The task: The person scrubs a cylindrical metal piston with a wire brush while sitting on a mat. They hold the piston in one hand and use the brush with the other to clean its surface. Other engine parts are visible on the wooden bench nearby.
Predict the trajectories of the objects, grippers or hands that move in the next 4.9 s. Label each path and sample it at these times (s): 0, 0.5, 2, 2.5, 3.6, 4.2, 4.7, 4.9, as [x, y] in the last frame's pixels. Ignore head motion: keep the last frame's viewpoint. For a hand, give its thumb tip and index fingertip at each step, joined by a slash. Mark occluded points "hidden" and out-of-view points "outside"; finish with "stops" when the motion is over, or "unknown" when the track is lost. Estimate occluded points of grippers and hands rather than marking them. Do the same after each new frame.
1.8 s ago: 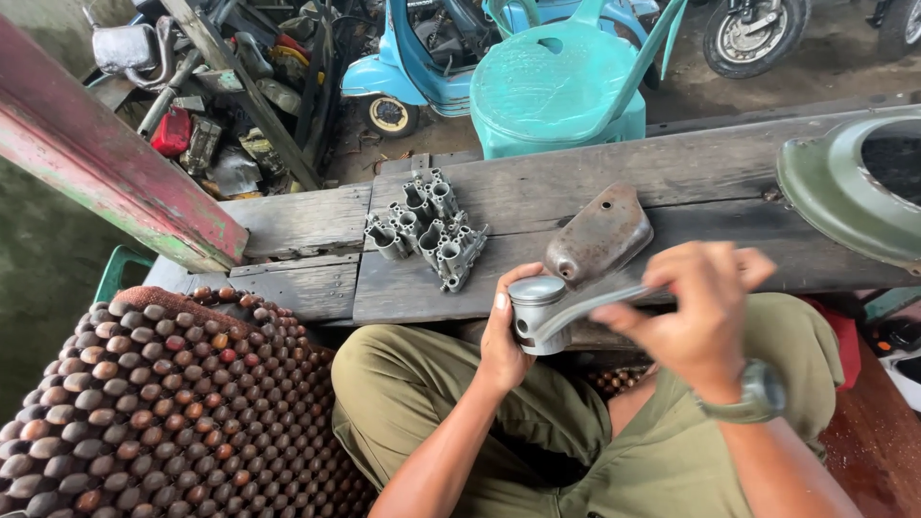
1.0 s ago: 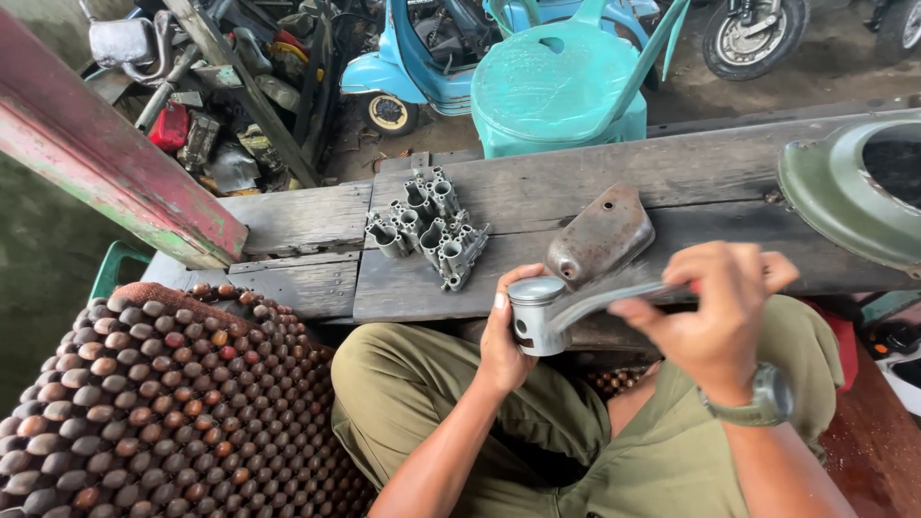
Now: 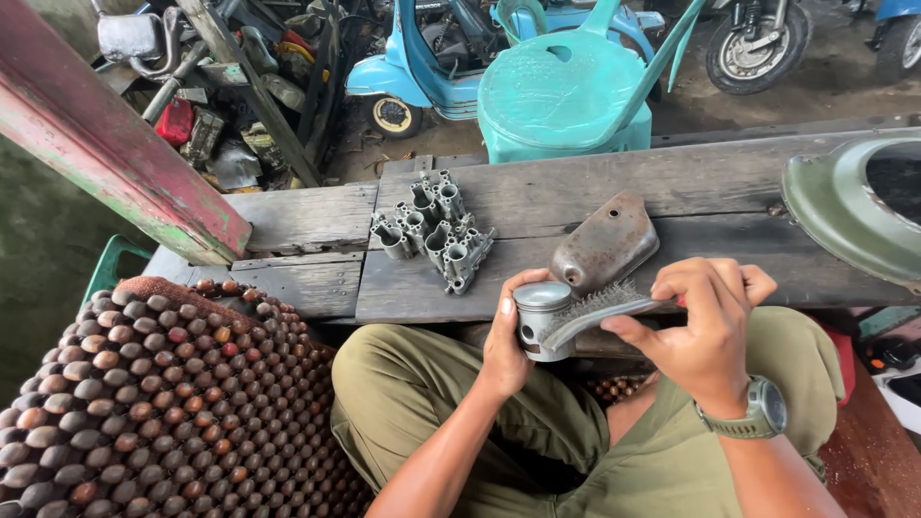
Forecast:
wire brush: [629, 307] [609, 322] [619, 317] [620, 316] [619, 325] [630, 317] [614, 331] [629, 318]
right hand: [609, 330]/[664, 304] [592, 354]/[643, 318] [602, 345]/[651, 313] [602, 344]/[650, 309] [598, 354]/[653, 321] [606, 346]/[659, 315] [595, 363]/[644, 325] [608, 345]/[659, 313]

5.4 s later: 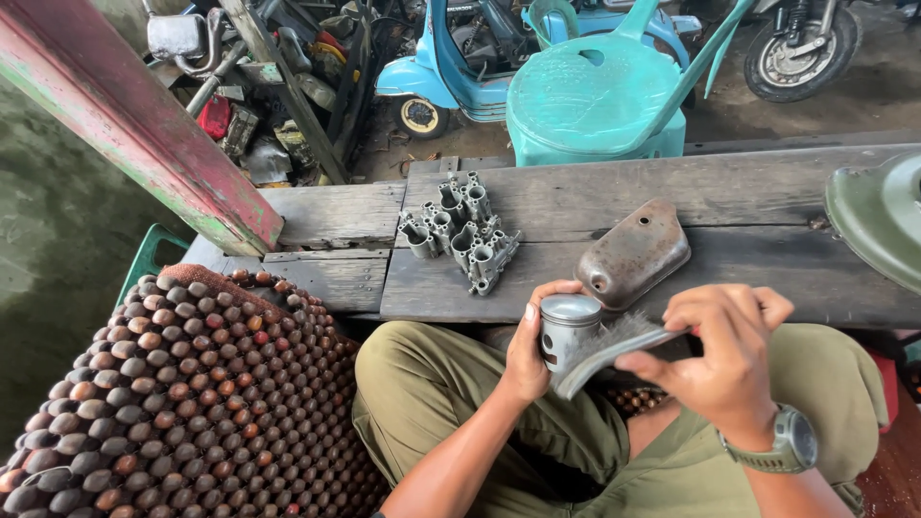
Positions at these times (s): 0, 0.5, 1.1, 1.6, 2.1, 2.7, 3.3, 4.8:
cylindrical metal piston: [570, 328] [568, 327] [568, 329] [568, 330] [579, 334] [590, 323] stops
wire brush: [643, 338] [642, 342] [644, 338] [652, 334] [669, 324] [683, 327] [674, 338] [671, 334]
left hand: [530, 306]/[576, 289] [526, 305]/[575, 288] [525, 304]/[577, 290] [523, 306]/[577, 291] [560, 340]/[586, 283] [574, 340]/[594, 278] [571, 339]/[591, 278] [567, 340]/[599, 287]
right hand: [623, 372]/[675, 334] [618, 375]/[672, 339] [622, 368]/[673, 332] [629, 362]/[680, 328] [647, 349]/[697, 321] [664, 353]/[718, 326] [652, 367]/[707, 332] [651, 364]/[711, 330]

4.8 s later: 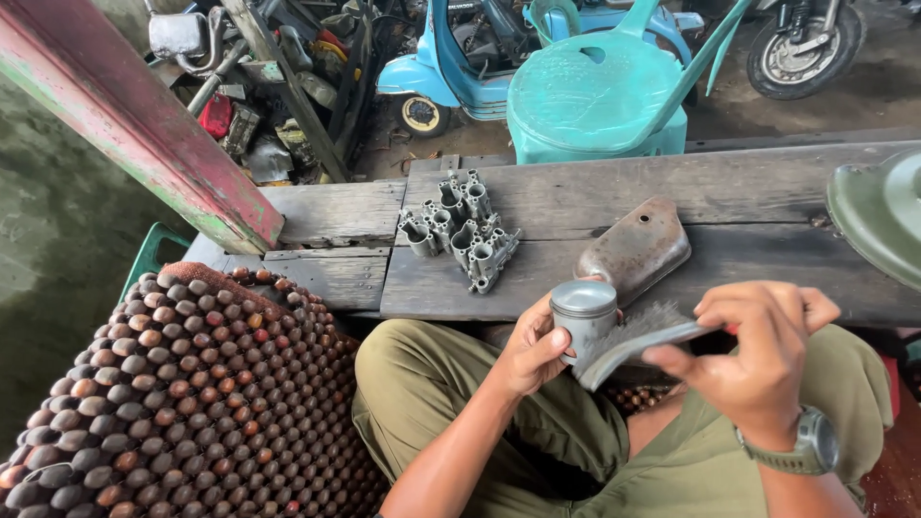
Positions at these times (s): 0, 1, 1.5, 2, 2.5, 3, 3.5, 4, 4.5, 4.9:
wire brush: [671, 332] [666, 333] [651, 348] [636, 371] [670, 344] [657, 353] [663, 351] [670, 348] [652, 369] [665, 358]
left hand: [566, 338]/[598, 285] [560, 334]/[585, 275] [561, 334]/[594, 283] [564, 336]/[599, 294] [562, 335]/[593, 295] [562, 332]/[597, 293] [565, 337]/[592, 291] [559, 335]/[596, 293] [556, 340]/[601, 299] [557, 338]/[602, 305]
right hand: [649, 362]/[710, 328] [641, 359]/[708, 333] [625, 380]/[692, 336] [604, 407]/[675, 364] [647, 373]/[708, 340] [632, 386]/[692, 343] [637, 384]/[703, 341] [640, 378]/[713, 338] [618, 409]/[686, 361] [635, 393]/[703, 347]

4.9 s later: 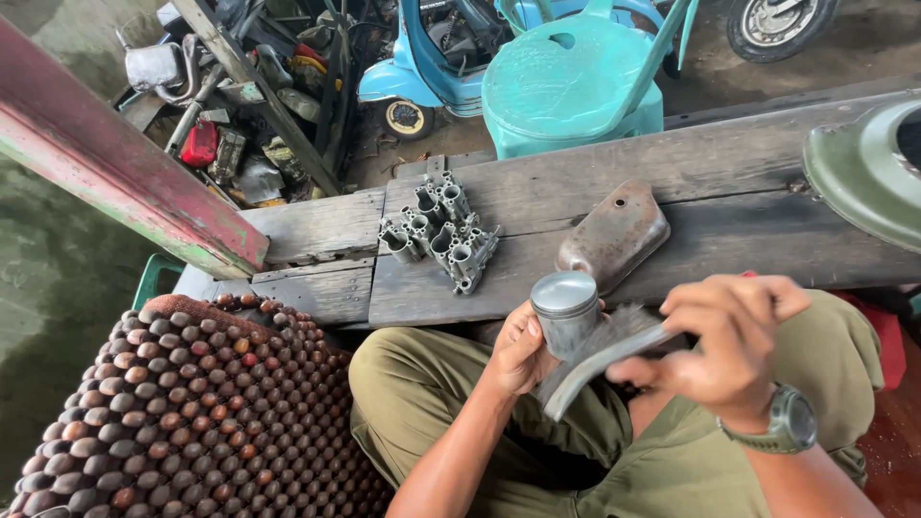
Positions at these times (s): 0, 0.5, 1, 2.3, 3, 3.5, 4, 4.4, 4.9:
wire brush: [639, 341] [645, 333] [633, 349] [626, 345] [624, 348] [659, 312] [638, 334] [635, 339] [659, 313]
left hand: [536, 331]/[580, 293] [534, 320]/[585, 302] [536, 317]/[585, 303] [533, 307]/[569, 323] [533, 307]/[571, 321] [534, 312]/[583, 312] [542, 311]/[579, 314] [541, 311]/[579, 315] [538, 313]/[583, 306]
right hand: [613, 379]/[676, 326] [619, 370]/[687, 317] [607, 388]/[672, 331] [595, 386]/[662, 332] [596, 388]/[660, 333] [638, 342]/[699, 306] [612, 371]/[671, 322] [611, 374]/[670, 324] [641, 346]/[699, 306]

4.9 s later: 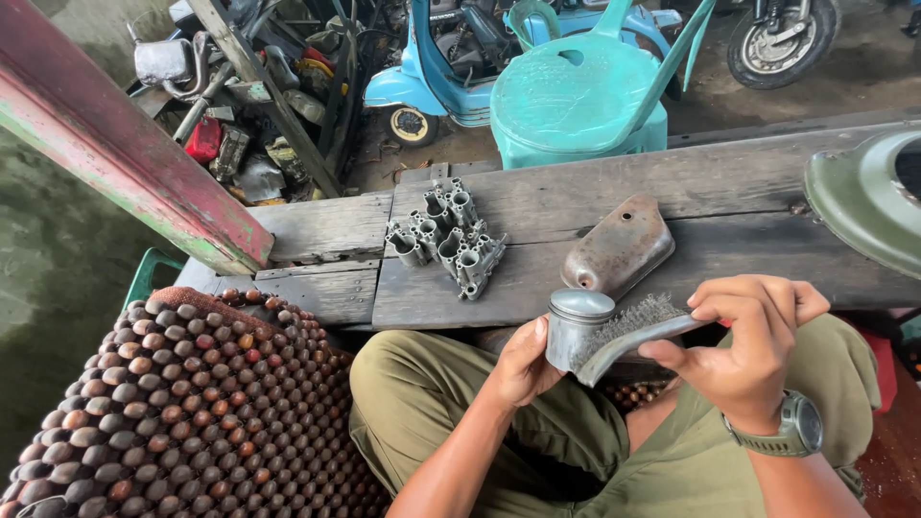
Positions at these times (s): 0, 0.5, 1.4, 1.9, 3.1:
wire brush: [668, 325] [653, 339] [675, 321] [661, 334] [657, 327]
right hand: [649, 357]/[707, 320] [633, 373]/[689, 334] [653, 354]/[708, 317] [644, 368]/[700, 328] [637, 362]/[693, 324]

